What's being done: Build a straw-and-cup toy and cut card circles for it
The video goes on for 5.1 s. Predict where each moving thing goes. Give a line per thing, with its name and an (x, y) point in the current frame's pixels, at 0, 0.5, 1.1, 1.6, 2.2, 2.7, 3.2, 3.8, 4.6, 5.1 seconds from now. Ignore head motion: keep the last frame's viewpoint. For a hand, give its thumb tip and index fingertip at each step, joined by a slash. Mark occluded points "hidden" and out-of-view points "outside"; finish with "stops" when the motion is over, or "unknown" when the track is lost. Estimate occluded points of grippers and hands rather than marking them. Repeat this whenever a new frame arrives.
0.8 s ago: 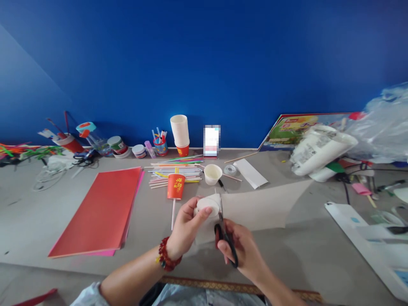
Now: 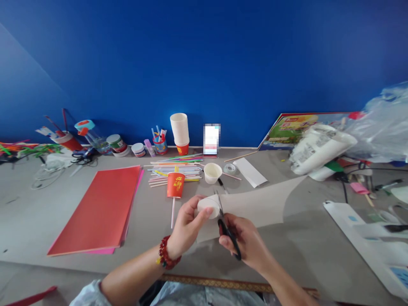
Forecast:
black-handled scissors: (224, 225) (225, 225) (225, 226) (227, 226) (230, 227) (232, 227) (234, 232) (235, 231) (237, 235) (234, 228)
large white card sheet: (254, 207) (254, 207) (254, 208) (256, 207) (257, 206) (258, 207) (258, 209) (258, 209) (255, 220) (254, 214)
white card circle: (208, 207) (209, 207) (209, 208) (210, 208) (211, 209) (212, 211) stops
left hand: (211, 207)/(212, 206) (210, 207)/(212, 206) (210, 204)/(212, 213) (211, 204)/(212, 213) (212, 205)/(213, 214) (213, 206)/(215, 216) (215, 208)/(217, 217) (217, 209)/(217, 220) (217, 210)/(219, 216) (215, 208)/(215, 215)
right hand: (216, 238)/(225, 238) (219, 238)/(227, 238) (216, 240)/(228, 241) (222, 242)/(233, 241) (221, 243)/(235, 240) (225, 243)/(240, 242) (226, 247)/(238, 245) (227, 250)/(241, 245) (230, 253)/(245, 253) (229, 243)/(241, 244)

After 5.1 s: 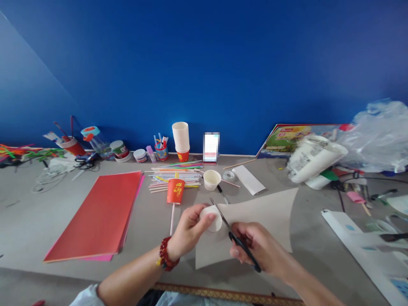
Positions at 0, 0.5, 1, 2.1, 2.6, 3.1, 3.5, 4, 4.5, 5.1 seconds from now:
black-handled scissors: (233, 235) (234, 234) (233, 231) (237, 228) (237, 227) (235, 227) (235, 227) (238, 227) stops
large white card sheet: (251, 219) (248, 219) (248, 219) (242, 238) (242, 239) (243, 239) (242, 247) (242, 250) stops
right hand: (227, 250)/(239, 251) (230, 246)/(245, 248) (226, 241)/(236, 246) (233, 247)/(249, 239) (231, 243)/(250, 239) (229, 243)/(243, 242) (231, 247)/(246, 238) (234, 242)/(249, 240) (236, 244)/(255, 238) (236, 243)/(255, 234)

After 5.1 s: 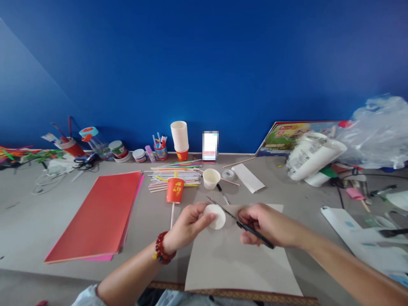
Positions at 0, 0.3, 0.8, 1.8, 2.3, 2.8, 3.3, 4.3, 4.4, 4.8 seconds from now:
black-handled scissors: (240, 224) (241, 225) (244, 223) (244, 220) (270, 201) (251, 213) (262, 183) (232, 193) (235, 198) (229, 206)
large white card sheet: (241, 251) (241, 251) (242, 251) (242, 251) (243, 249) (247, 257) (283, 230) (274, 209) stops
white card circle: (215, 217) (214, 217) (216, 218) (216, 218) (215, 216) (214, 214) (208, 203) (211, 210) (209, 209) (206, 213)
left hand: (217, 214)/(216, 223) (216, 213)/(215, 224) (218, 215)/(215, 225) (218, 214)/(217, 224) (218, 213)/(218, 218) (216, 213)/(217, 218) (211, 204)/(208, 198) (215, 211)/(213, 210) (214, 210)/(211, 209) (212, 210)/(212, 212)
right hand: (236, 241)/(254, 232) (237, 241)/(255, 231) (238, 239)/(258, 231) (239, 235)/(258, 225) (249, 215)/(248, 200) (240, 217)/(242, 208) (263, 189)/(259, 184) (218, 203)/(222, 199) (218, 205)/(222, 201) (216, 212)/(219, 207)

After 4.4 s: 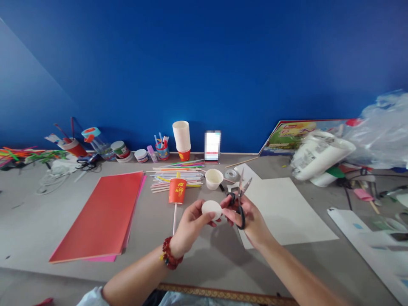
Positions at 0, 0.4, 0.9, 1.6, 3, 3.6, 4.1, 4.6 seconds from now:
black-handled scissors: (238, 199) (232, 207) (228, 229) (227, 228) (230, 209) (237, 205) (242, 199) (237, 204)
white card circle: (212, 210) (209, 214) (207, 213) (208, 213) (209, 212) (216, 213) (223, 215) (218, 210)
left hand: (217, 212)/(214, 210) (216, 212)/(215, 213) (212, 208)/(214, 210) (213, 208)/(214, 214) (214, 208)/(217, 207) (205, 201)/(207, 209) (220, 219)/(216, 224) (216, 210)/(212, 216)
right hand: (221, 207)/(225, 203) (219, 214)/(222, 209) (222, 239)/(228, 244) (221, 238)/(229, 244) (216, 218)/(221, 220) (223, 213)/(227, 216) (226, 204)/(230, 207) (223, 210)/(224, 214)

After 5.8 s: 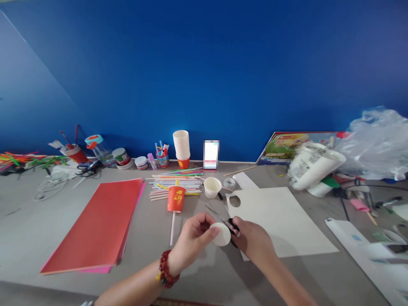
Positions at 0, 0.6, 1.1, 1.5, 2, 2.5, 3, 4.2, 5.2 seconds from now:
black-handled scissors: (224, 222) (220, 222) (220, 220) (220, 222) (219, 219) (221, 223) (225, 232) stops
white card circle: (221, 234) (201, 229) (200, 229) (200, 229) (200, 229) hidden hidden hidden hidden
red paper cup toy with straws: (176, 199) (176, 199) (177, 200) (179, 198) (192, 207) (204, 219) (203, 221) (205, 227) (211, 245)
left hand: (220, 227)/(214, 230) (200, 224)/(207, 222) (177, 201)/(167, 202) (180, 201)/(166, 186) (194, 222)/(182, 195) (205, 239)/(192, 204) (204, 241)/(191, 204) (204, 248)/(198, 207) (189, 217)/(193, 217)
right hand: (232, 231)/(233, 232) (224, 229)/(230, 230) (223, 228)/(228, 225) (224, 228)/(229, 222) (222, 225)/(227, 222) unknown

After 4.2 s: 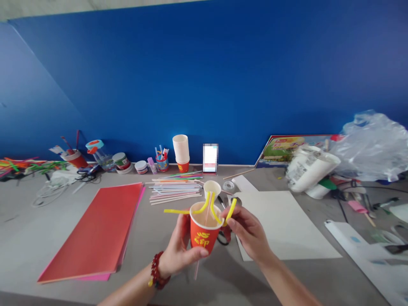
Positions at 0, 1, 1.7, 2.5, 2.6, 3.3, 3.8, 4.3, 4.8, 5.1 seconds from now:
red paper cup toy with straws: (205, 229) (210, 247) (209, 243) (201, 241) (202, 243) (206, 248) stops
left hand: (204, 251)/(198, 210) (190, 220)/(193, 220) (193, 220)/(201, 215) (189, 228)/(201, 205) (191, 231)/(203, 208) (197, 235)/(210, 216) (197, 239)/(208, 215) (196, 242)/(209, 218) (197, 242)/(207, 214) (197, 242)/(209, 218)
right hand: (227, 219)/(222, 218) (230, 224)/(227, 229) (227, 227)/(225, 233) (242, 217)/(223, 219) (232, 210)/(221, 210) (209, 225)/(213, 225) (208, 221)/(212, 223) (207, 220)/(213, 224) (207, 222)/(210, 226) (206, 226)/(204, 229)

